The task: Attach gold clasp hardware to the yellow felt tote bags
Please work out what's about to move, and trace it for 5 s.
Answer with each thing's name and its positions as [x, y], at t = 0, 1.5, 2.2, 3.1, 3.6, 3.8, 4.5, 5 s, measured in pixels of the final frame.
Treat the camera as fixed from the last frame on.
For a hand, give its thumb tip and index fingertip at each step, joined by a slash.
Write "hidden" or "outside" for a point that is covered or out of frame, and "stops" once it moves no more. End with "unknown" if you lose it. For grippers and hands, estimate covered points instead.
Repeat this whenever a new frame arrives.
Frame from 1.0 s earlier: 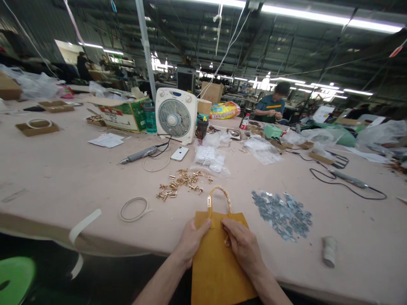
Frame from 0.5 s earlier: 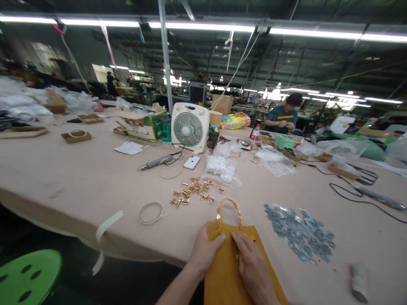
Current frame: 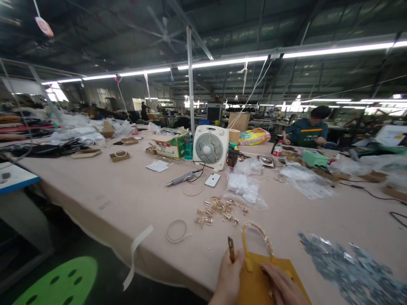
yellow felt tote bag panel: [267, 286] [252, 268] [258, 276] [267, 301] stops
small gold clasp fitting: hidden hidden [219, 204] [247, 251] [241, 257] [242, 256] [241, 259] [240, 262]
left hand: [244, 250]/[241, 259] [217, 234]/[231, 231] [219, 234]/[240, 236] [228, 241]/[237, 237] [231, 243]/[239, 242] stops

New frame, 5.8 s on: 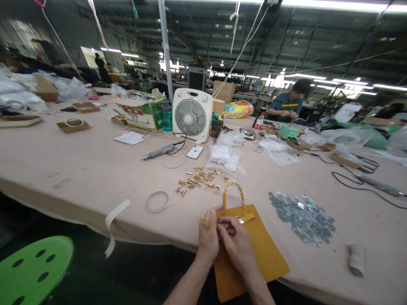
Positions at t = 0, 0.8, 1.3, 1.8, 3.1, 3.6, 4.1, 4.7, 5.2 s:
yellow felt tote bag panel: [245, 249] [245, 236] [233, 230] [247, 236] [255, 245] [251, 242] [249, 241] [244, 246] [241, 246]
small gold clasp fitting: [220, 222] [215, 216] hidden hidden hidden [224, 219] [224, 219] [219, 223] [218, 223]
small gold clasp fitting: hidden hidden hidden [189, 184] [272, 224] [269, 221] [270, 222] [276, 222] [259, 221]
left hand: [213, 210]/[220, 208] [209, 209]/[216, 208] [195, 203]/[213, 199] [199, 202]/[215, 196] [250, 220]/[252, 205] [270, 229]/[271, 218] [269, 232]/[271, 222] [252, 216]/[250, 215] [255, 217]/[251, 216]
right hand: [219, 224]/[219, 221] [217, 227]/[217, 219] [181, 198]/[179, 184] [191, 195]/[187, 188] [278, 222]/[273, 220] [272, 223]/[266, 219] [275, 224]/[268, 223] [279, 225]/[276, 220] [260, 225]/[255, 222]

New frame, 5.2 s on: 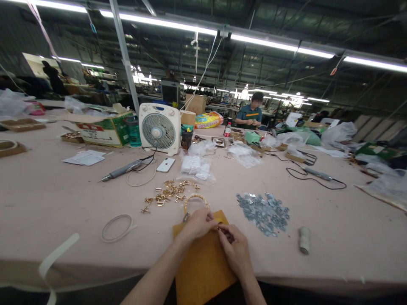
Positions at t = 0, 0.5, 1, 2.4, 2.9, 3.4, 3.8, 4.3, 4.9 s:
yellow felt tote bag panel: [205, 257] [204, 258] [208, 257] [213, 253] [204, 268] [234, 274] [233, 264] [228, 255] [230, 252]
small gold clasp fitting: [219, 227] [221, 221] [223, 216] [224, 223] hidden hidden hidden hidden hidden
left hand: [217, 224]/[214, 223] [219, 204]/[225, 210] [219, 233]/[210, 220] [220, 214]/[214, 218] [218, 210]/[224, 216] [224, 217]/[227, 214] [209, 220]/[207, 216] [230, 237]/[229, 219] [229, 234]/[228, 218]
right hand: [220, 231]/[217, 229] [217, 228]/[212, 223] [223, 217]/[222, 216] [251, 221]/[242, 220] [257, 255]/[237, 252] [275, 266]/[255, 246] [261, 239]/[258, 227] [249, 233]/[253, 225] [250, 231]/[251, 214]

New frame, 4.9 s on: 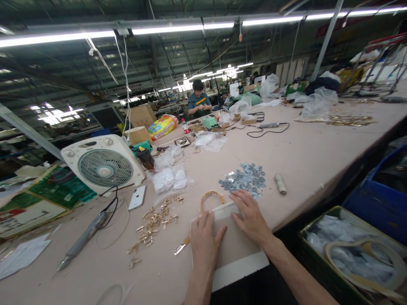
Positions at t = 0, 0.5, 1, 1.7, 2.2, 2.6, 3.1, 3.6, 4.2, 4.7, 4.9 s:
yellow felt tote bag panel: [228, 244] [227, 251] [226, 250] [224, 252] [222, 252] [223, 255] [220, 257] [219, 253] [222, 251] [234, 238] [231, 234]
left hand: [221, 227]/[214, 214] [219, 225]/[216, 221] [212, 221]/[214, 221] [209, 222]/[210, 223] [211, 228]/[207, 222] [213, 230]/[211, 225] [208, 228]/[209, 226] [208, 225]/[207, 221] [212, 224]/[210, 220] unknown
right hand: [235, 212]/[229, 198] [222, 218]/[215, 218] [218, 217]/[213, 219] [213, 224]/[209, 217] [214, 226]/[207, 217] [216, 228]/[210, 218] [212, 231]/[207, 222] [210, 226]/[206, 218] [213, 225]/[208, 216] [218, 224]/[213, 213] [228, 204]/[224, 196]

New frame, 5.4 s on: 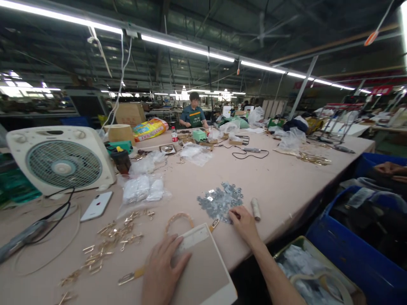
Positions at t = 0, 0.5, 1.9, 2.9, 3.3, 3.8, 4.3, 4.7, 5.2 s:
yellow felt tote bag panel: [194, 271] [189, 285] [184, 285] [184, 286] [186, 282] [185, 279] [184, 290] [184, 296] [180, 300]
silver metal backing plate: hidden [227, 217] [202, 237] [196, 238] [197, 236] [200, 239] [198, 244] [195, 246] hidden
silver metal backing plate: hidden hidden hidden hidden hidden hidden [224, 214] [219, 212] [169, 258]
left hand: [186, 252]/[182, 237] [184, 258]/[180, 241] [201, 242]/[199, 244] [203, 247]/[197, 239] [204, 244]/[201, 235] [205, 245]/[201, 234] [185, 263]/[181, 241] [178, 271]/[172, 249] [175, 272]/[171, 250]
right hand: [231, 212]/[229, 214] [228, 215]/[229, 215] [204, 232]/[205, 229] [198, 237]/[196, 237] [200, 236]/[197, 235] [231, 206]/[230, 202] [223, 212]/[225, 209] [217, 213]/[220, 206] [173, 253]/[168, 255]

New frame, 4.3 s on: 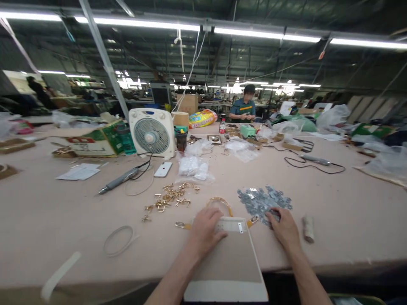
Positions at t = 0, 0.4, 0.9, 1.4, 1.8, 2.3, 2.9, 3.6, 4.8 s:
yellow felt tote bag panel: [224, 256] [223, 260] [220, 260] [218, 260] [218, 257] [218, 256] [219, 256] [218, 257] [231, 246]
silver metal backing plate: [268, 214] [264, 209] [215, 225] [220, 219] [221, 218] [221, 219] [221, 222] [214, 226] [223, 224]
left hand: [226, 236]/[225, 217] [219, 239]/[217, 220] [218, 239]/[217, 220] [217, 227]/[216, 221] [219, 223]/[216, 224] [217, 220]/[216, 225] [222, 239]/[219, 220] [221, 238]/[219, 222] [222, 232]/[221, 216]
right hand: [268, 212]/[269, 210] [264, 209]/[266, 205] [219, 223]/[215, 223] [227, 219]/[222, 217] [228, 219]/[223, 216] [228, 219]/[223, 217] [227, 221]/[223, 220] [219, 224]/[215, 224] [276, 203]/[273, 202]

